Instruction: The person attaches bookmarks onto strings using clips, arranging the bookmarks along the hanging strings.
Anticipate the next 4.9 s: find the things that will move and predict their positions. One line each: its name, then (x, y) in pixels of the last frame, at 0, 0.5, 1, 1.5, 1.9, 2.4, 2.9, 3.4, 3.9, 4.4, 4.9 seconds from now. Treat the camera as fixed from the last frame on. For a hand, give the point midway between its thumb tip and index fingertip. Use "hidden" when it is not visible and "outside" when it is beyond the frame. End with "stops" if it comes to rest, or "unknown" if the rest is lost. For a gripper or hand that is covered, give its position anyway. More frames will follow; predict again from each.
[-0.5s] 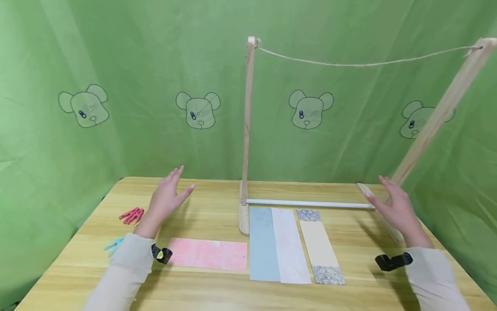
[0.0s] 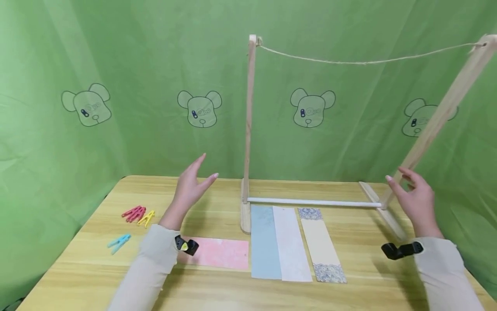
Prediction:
wooden rack with string: (314, 203) (314, 203) (314, 203) (315, 203) (315, 202) (314, 203) (310, 201) (303, 201) (289, 201) (279, 201) (270, 200)
left hand: (224, 163) (245, 157) (254, 157) (261, 155) (263, 152) (262, 154) (256, 154) (247, 153) (233, 153) (220, 154) (210, 153)
right hand: (405, 172) (421, 160) (429, 154) (419, 160) (419, 162) (419, 163) (413, 163) (404, 164) (389, 165) (375, 165) (365, 165)

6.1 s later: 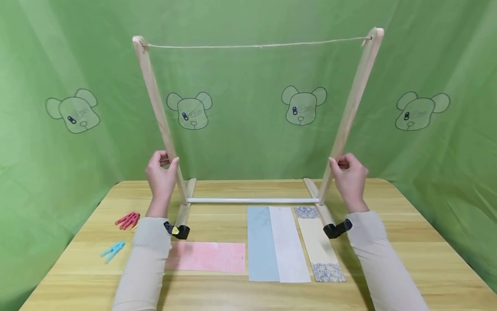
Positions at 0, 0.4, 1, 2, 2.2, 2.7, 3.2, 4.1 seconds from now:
left hand: (188, 155) (185, 156) (185, 156) (168, 186) (159, 194) (140, 214) (130, 235) (127, 252)
right hand: (344, 160) (341, 160) (338, 161) (339, 196) (337, 204) (334, 229) (332, 241) (329, 248)

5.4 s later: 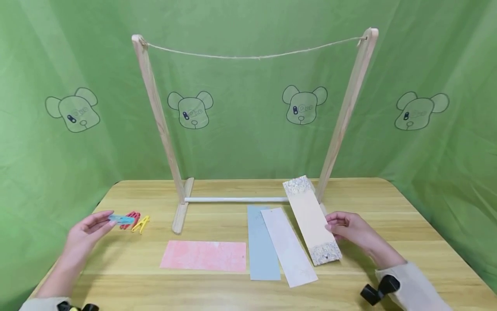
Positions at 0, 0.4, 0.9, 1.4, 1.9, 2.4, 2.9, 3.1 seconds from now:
cream bookmark with patterned ends: (311, 220) (303, 197) (297, 175) (298, 158) (298, 139) (298, 136) (298, 134) hidden
blue clothespin: (121, 219) (141, 213) (171, 205) (195, 185) (210, 156) (223, 143) (255, 123) hidden
left hand: (130, 216) (152, 207) (185, 195) (209, 179) (224, 149) (240, 130) (272, 108) unknown
right hand: (335, 224) (328, 205) (319, 185) (319, 170) (319, 153) (319, 150) (318, 148) unknown

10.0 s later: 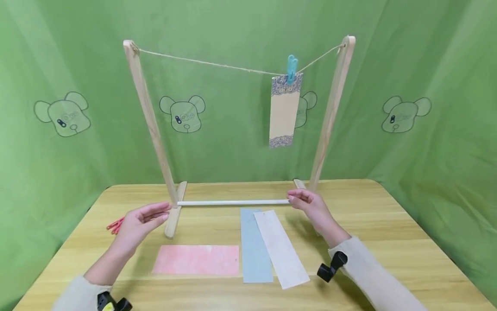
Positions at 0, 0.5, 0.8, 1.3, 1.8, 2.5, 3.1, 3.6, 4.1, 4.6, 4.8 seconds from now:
pale lilac bookmark: (280, 248) (280, 248) (280, 248) (280, 248) (280, 248) (281, 246) (283, 241) (285, 241) (282, 226) (270, 206) (265, 200)
red clothespin: (115, 225) (115, 225) (115, 225) (115, 225) (115, 225) (115, 225) (116, 224) (114, 222) (121, 215) (136, 204) (146, 201)
left hand: (182, 209) (153, 213) (146, 217) (129, 220) (126, 223) (128, 227) (128, 226) (126, 219) (130, 208) (147, 195) (157, 191)
right hand: (300, 195) (298, 223) (294, 232) (293, 238) (291, 239) (295, 240) (301, 236) (305, 232) (304, 222) (294, 205) (290, 200)

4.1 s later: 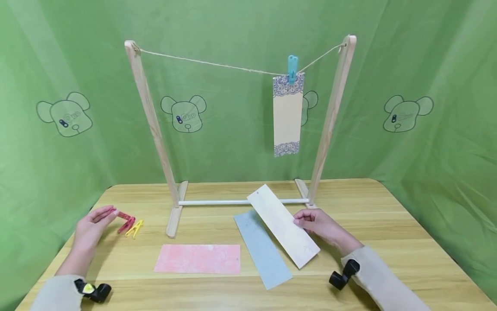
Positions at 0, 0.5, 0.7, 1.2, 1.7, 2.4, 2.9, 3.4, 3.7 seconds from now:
pale lilac bookmark: (283, 225) (271, 206) (266, 199) (257, 186) (252, 168) (250, 155) (250, 149) (250, 136) (249, 134)
red clothespin: (123, 215) (138, 204) (147, 201) (168, 195) (189, 177) (206, 148) (216, 113) (230, 80) (234, 72)
left hand: (132, 207) (148, 195) (159, 191) (182, 186) (201, 169) (221, 137) (231, 101) (243, 65) (248, 55)
right hand: (305, 222) (295, 205) (291, 199) (283, 188) (277, 173) (276, 162) (275, 156) (275, 146) (273, 144)

